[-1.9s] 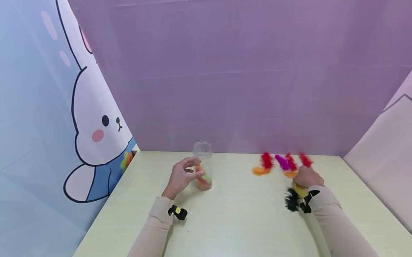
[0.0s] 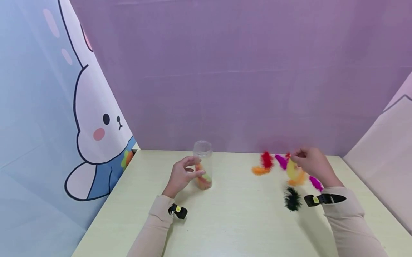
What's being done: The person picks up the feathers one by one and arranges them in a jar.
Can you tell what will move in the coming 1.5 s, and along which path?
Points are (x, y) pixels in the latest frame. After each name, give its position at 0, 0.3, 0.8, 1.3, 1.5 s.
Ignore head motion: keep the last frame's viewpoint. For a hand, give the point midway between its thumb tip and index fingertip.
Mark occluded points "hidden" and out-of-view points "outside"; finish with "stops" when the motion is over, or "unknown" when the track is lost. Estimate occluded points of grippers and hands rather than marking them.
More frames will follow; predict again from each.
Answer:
yellow feather: (292, 170) (279, 161) (267, 151) (256, 144) (249, 140)
right hand: (290, 159) (284, 154) (273, 145) (262, 138) (257, 135)

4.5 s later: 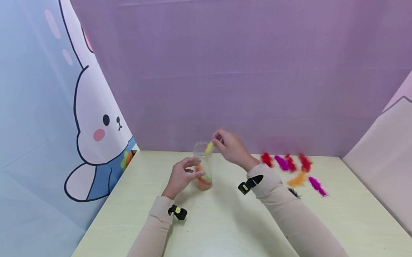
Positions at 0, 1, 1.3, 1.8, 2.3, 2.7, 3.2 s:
yellow feather: (209, 150) (205, 172) stops
right hand: (211, 141) (213, 146) (222, 152) (243, 164) (268, 165) (274, 167) (271, 171)

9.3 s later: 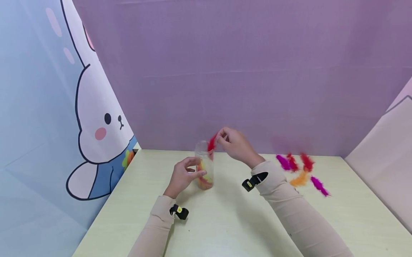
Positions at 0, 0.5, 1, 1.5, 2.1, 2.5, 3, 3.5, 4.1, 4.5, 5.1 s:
red feather: (211, 145) (210, 149) (210, 174) stops
red feather: (292, 162) (292, 162) (292, 162) (292, 162) (292, 162) (292, 162) (292, 162) (292, 162) (296, 158) (303, 158) (290, 151)
right hand: (216, 139) (215, 143) (219, 146) (234, 155) (270, 162) (291, 163) (300, 169) (297, 172) (301, 168) (305, 161) (294, 152)

